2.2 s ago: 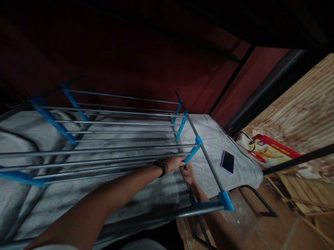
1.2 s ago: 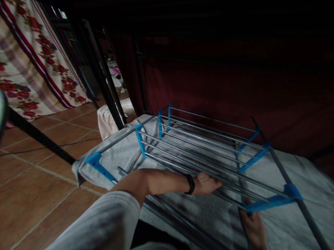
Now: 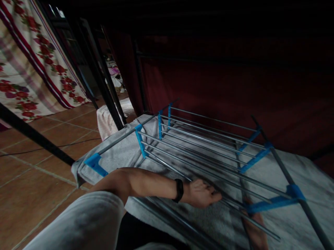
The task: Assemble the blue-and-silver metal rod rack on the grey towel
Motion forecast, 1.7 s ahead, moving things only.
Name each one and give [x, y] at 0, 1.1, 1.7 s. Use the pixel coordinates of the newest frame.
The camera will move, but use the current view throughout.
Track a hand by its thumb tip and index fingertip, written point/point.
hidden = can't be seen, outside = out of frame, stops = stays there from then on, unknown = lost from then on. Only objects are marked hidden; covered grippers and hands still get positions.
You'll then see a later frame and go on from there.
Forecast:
thin silver metal rod: [201, 188] [198, 194] [196, 193]
left hand: [212, 200]/[216, 196] [209, 205]/[214, 203] [206, 203]/[212, 202]

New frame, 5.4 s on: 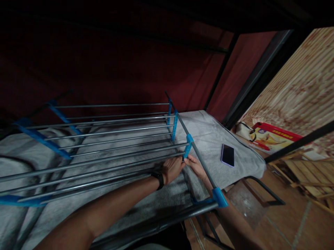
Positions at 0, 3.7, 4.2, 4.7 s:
thin silver metal rod: [117, 179] [114, 182] [112, 182] [111, 182]
left hand: [185, 162]/[183, 162] [165, 185]/[175, 178] unknown
right hand: [186, 160]/[184, 156] [182, 167]/[182, 161] [179, 171]/[178, 166] [178, 169]/[178, 165]

